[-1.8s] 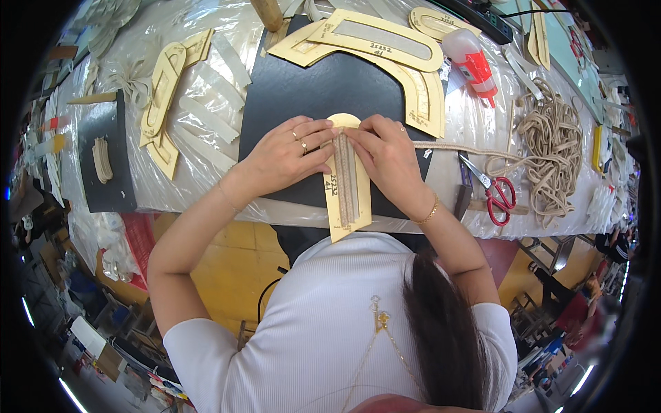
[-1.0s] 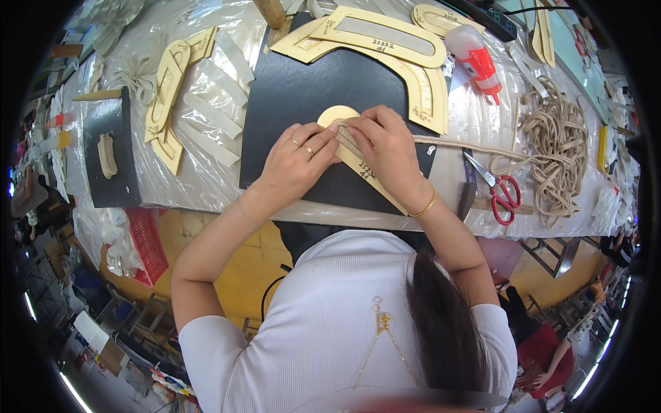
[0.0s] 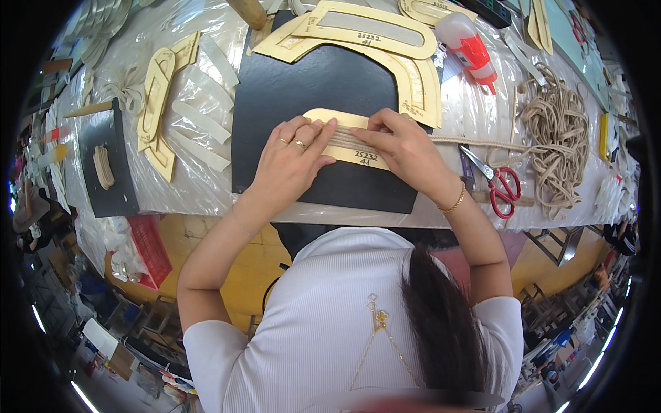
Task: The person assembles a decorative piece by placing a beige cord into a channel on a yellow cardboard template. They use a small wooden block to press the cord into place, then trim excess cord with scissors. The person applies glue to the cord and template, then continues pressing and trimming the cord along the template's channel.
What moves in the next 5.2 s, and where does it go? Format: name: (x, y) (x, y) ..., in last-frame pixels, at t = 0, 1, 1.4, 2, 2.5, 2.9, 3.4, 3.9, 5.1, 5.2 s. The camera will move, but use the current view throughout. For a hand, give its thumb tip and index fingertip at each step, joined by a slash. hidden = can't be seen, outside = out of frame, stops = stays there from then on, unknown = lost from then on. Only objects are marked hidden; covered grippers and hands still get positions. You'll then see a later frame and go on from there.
yellow cardboard template with oval channel: (359, 142) (333, 159) (335, 158) (332, 155) (333, 152) (345, 143) (344, 144) (337, 145) stops
coiled beige cord piece: (353, 138) (338, 157) (338, 157) (337, 155) (336, 151) (348, 141) (340, 143) stops
long beige cord: (454, 140) (454, 146) (456, 145) (462, 144) (470, 141) (458, 132) stops
hammer with wooden handle: (479, 195) (479, 195) (479, 195) (479, 195) (479, 195) (475, 193) (468, 171) (312, 155) (302, 164) (305, 185)
left hand: (328, 159)/(335, 122) (319, 178)/(323, 145) (347, 179)/(341, 147) (346, 176)/(350, 144) (346, 172)/(353, 140) (352, 165)/(346, 130) (294, 174)/(287, 151) (309, 178)/(304, 155) (310, 178)/(298, 168) (308, 176)/(294, 167)
right hand: (372, 147)/(353, 134) (377, 161)/(356, 150) (375, 163)/(351, 149) (390, 159)/(366, 148) (403, 163)/(383, 141) (478, 201)/(479, 184) (471, 181)/(465, 152) (344, 162)/(307, 136) (338, 174)/(298, 146) (337, 178)/(296, 153)

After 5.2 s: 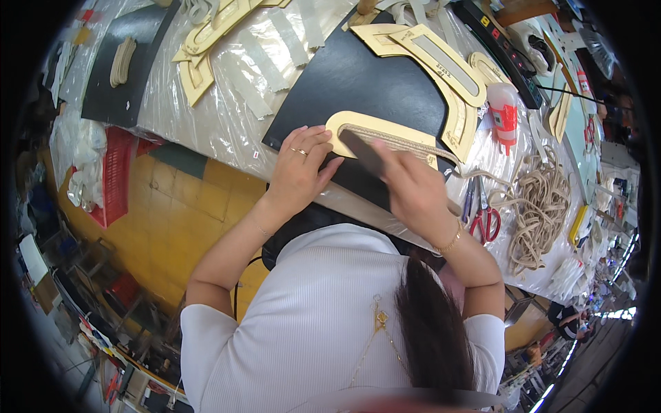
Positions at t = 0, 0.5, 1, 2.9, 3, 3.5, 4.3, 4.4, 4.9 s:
yellow cardboard template with oval channel: (380, 141) (397, 144) (418, 148) (412, 146) (411, 146) (408, 146) (431, 158) (433, 159) (436, 163)
hammer with wooden handle: (370, 157) (397, 152) (417, 160) (432, 149) (448, 156) (397, 141) (467, 227) (476, 227) (501, 234)
left hand: (336, 160)/(333, 145) (334, 157)/(343, 141) (350, 173)/(361, 156) (330, 147)/(321, 108) (328, 147)/(316, 99) (325, 157)/(312, 100) (348, 155)/(353, 125) (348, 152)/(352, 125) (344, 148)/(347, 122)
right hand: (378, 168)/(368, 128) (388, 175)/(384, 136) (405, 184)/(403, 145) (416, 174)/(414, 136) (410, 171)/(414, 130) (376, 163)/(366, 121) (419, 229)/(433, 216) (427, 228)/(442, 216) (376, 190)/(390, 163)

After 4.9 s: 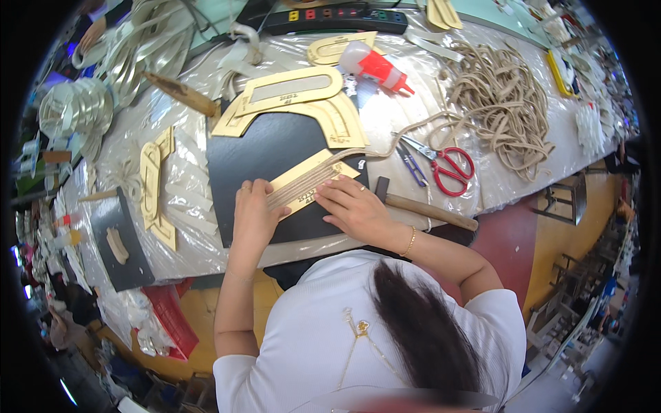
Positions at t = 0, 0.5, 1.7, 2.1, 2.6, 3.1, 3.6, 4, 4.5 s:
yellow cardboard template with oval channel: (304, 188) (305, 192) (305, 198) (319, 171) stops
coiled beige cord piece: (302, 183) (296, 185) (282, 184) (293, 178) (279, 209) (288, 234) (284, 234) stops
red-handled scissors: (438, 159) (438, 159) (438, 159) (438, 160) (455, 197) (387, 219) (385, 217) (386, 218) (374, 217)
left hand: (282, 209)/(267, 192) (282, 209)/(265, 196) (253, 211)/(243, 210) (297, 193)/(286, 173) (318, 185)/(311, 185) (337, 196)/(335, 197) (334, 199)/(332, 200) (333, 203)/(332, 203) (332, 212)/(333, 208)
right hand: (327, 221)/(316, 196) (328, 220)/(319, 197) (332, 218)/(323, 197) (455, 182)/(453, 157) (452, 215)/(462, 188) (394, 260)/(376, 215) (389, 253)/(381, 223) (383, 253)/(387, 227) (370, 255)/(384, 228)

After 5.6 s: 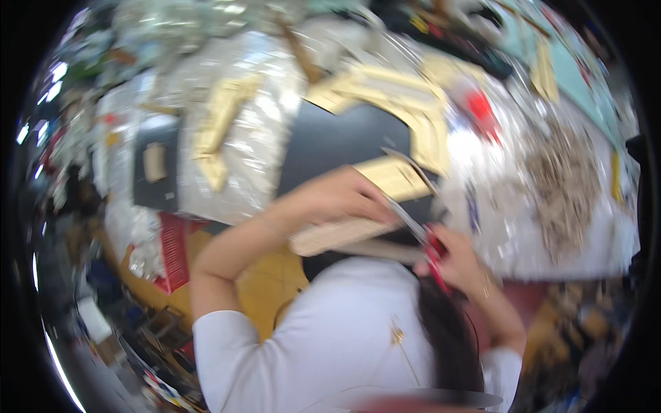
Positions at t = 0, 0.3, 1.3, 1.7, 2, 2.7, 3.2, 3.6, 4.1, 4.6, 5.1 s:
coiled beige cord piece: (339, 233) (337, 217) (346, 224) (340, 224) (342, 223) (358, 216) (358, 211) (359, 224) (350, 219) (348, 222) (363, 223)
red-handled scissors: (426, 240) (475, 223) (467, 232) stops
glue bottle with red label: (477, 108) (477, 108) hidden hidden (474, 101) (542, 87) (516, 121) (490, 104) (474, 96) (476, 94) (488, 103)
left hand: (387, 220)/(385, 218) (384, 185)/(383, 187) (388, 198)/(387, 198) (378, 195)/(380, 196) (380, 192)/(381, 195) (384, 181)/(388, 179) (381, 172)/(387, 166) (393, 194)/(393, 194) (404, 194)/(402, 189) (404, 187)/(407, 188) (396, 199)/(392, 199)
right hand: (410, 268)/(430, 240) (472, 234)/(486, 216) (433, 71)/(448, 34) (433, 84)/(445, 44) (464, 109)/(476, 70) (522, 95)/(552, 73) (525, 165)/(507, 72) (555, 137)/(466, 65) (538, 106)/(447, 55) (540, 107)/(453, 57) (553, 127)/(455, 50)

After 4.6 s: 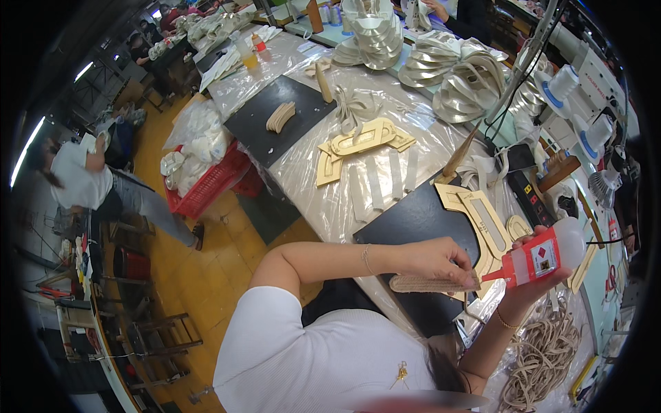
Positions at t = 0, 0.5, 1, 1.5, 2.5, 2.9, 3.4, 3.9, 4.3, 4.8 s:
yellow cardboard template with oval channel: (454, 291) (454, 291) (454, 291) (454, 291) (454, 291) (454, 291) (430, 270) (422, 266) (433, 269) (450, 274)
coiled beige cord piece: (429, 283) (440, 288) (443, 294) (443, 297) (377, 221) (320, 179) (326, 189) stops
long beige cord: (469, 310) (469, 310) (469, 310) (469, 310) (469, 310) (469, 310) (469, 310) (469, 310) (469, 310) (490, 283)
glue bottle with red label: (539, 256) (547, 264) (548, 264) (548, 264) (537, 297) (530, 303) (485, 291) (457, 276) (491, 268) (538, 325)
left hand: (471, 284)/(465, 288) (463, 288)/(456, 288) (470, 296)/(460, 295) (467, 301)/(458, 299) (393, 203)/(392, 195) (331, 166)/(324, 157) (387, 274)/(403, 240) (387, 272)/(400, 244) (402, 265)/(415, 234) (470, 258)/(475, 253)
right hand: (568, 279)/(540, 227) (570, 289)/(546, 225) (573, 286)/(549, 224) (574, 288)/(545, 223) (564, 308)/(537, 271) (553, 315)/(535, 280) (469, 292)/(492, 281) (429, 277)/(458, 263) (509, 284)/(496, 255) (555, 344)/(550, 313)

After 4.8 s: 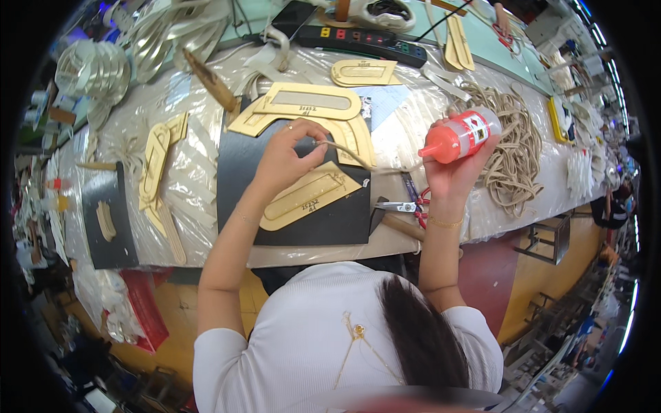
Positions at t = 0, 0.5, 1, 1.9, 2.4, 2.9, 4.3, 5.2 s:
yellow cardboard template with oval channel: (307, 196) (307, 196) (307, 196) (307, 196) (312, 201) (310, 206) (302, 210) (296, 209)
long beige cord: (356, 158) (399, 164) (397, 167) (331, 154) stops
glue bottle with red label: (461, 136) (505, 119) (507, 140) (407, 97) stops
white fabric strip: hidden hidden hidden hidden (306, 64) (385, 47) (325, 193) (304, 205)
left hand: (323, 149)/(323, 139) (395, 155)/(397, 149) (394, 155)/(397, 149) (284, 177)/(254, 148) (292, 233)/(271, 192) (300, 230)/(284, 189) (275, 208)/(264, 188) (292, 227)/(286, 206)
right hand: (500, 137)/(464, 112) (553, 154)/(503, 74) (546, 181)/(495, 88) (340, 82)/(341, 67) (301, 67)/(309, 63) (373, 52)/(377, 48) (318, 191)/(322, 190) (298, 202)/(311, 200)

